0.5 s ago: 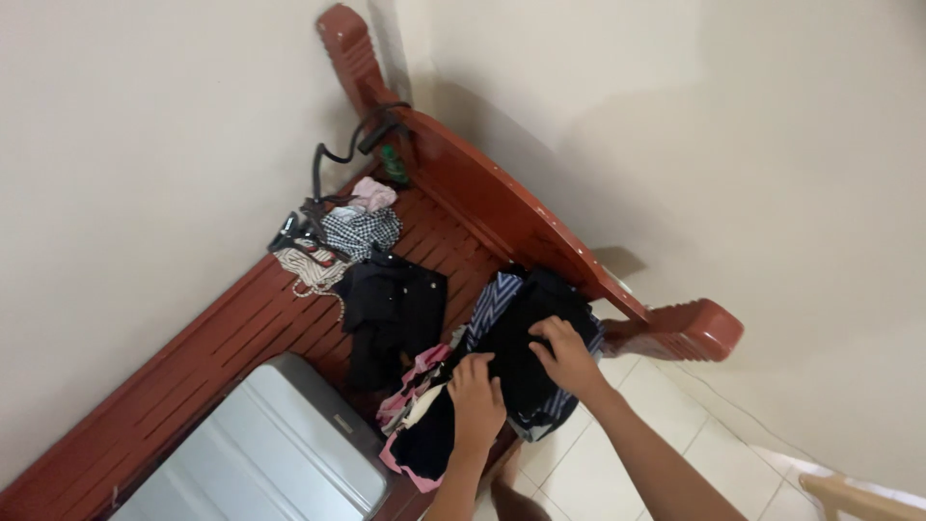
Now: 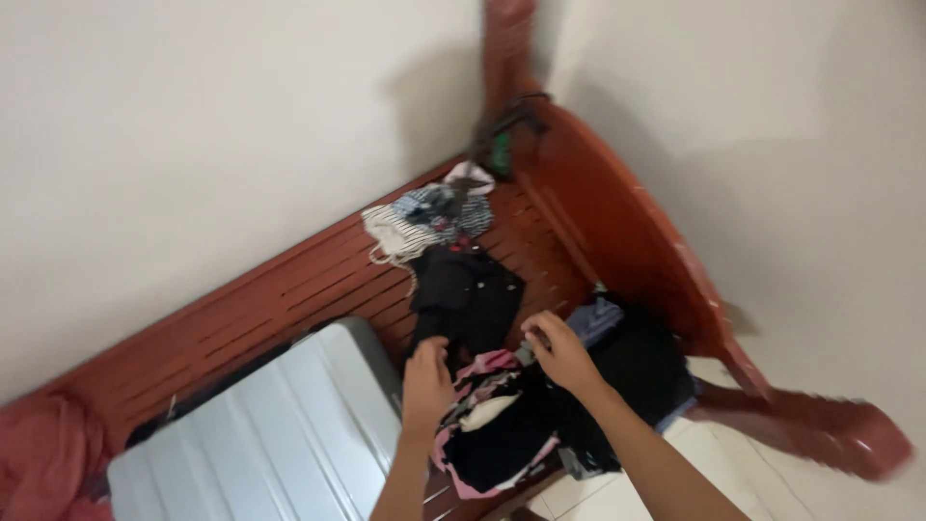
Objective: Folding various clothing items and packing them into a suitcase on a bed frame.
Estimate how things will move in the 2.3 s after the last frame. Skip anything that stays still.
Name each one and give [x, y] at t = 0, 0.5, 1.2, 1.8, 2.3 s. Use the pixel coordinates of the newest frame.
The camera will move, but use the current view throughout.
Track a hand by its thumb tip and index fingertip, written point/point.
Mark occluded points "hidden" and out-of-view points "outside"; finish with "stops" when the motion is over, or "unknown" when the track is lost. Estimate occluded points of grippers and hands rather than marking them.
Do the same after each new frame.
black-and-white checkered garment: [460, 216] [460, 216] [460, 216] [443, 222] [431, 253]
left hand: [440, 359]/[442, 343] [339, 329]/[335, 292] [346, 311]/[337, 276] [350, 314]/[340, 279] [385, 291]/[404, 296]
right hand: [529, 335]/[527, 329] [445, 285]/[441, 264] [426, 251]/[429, 245] [415, 260]/[410, 253] [435, 273]/[423, 279]

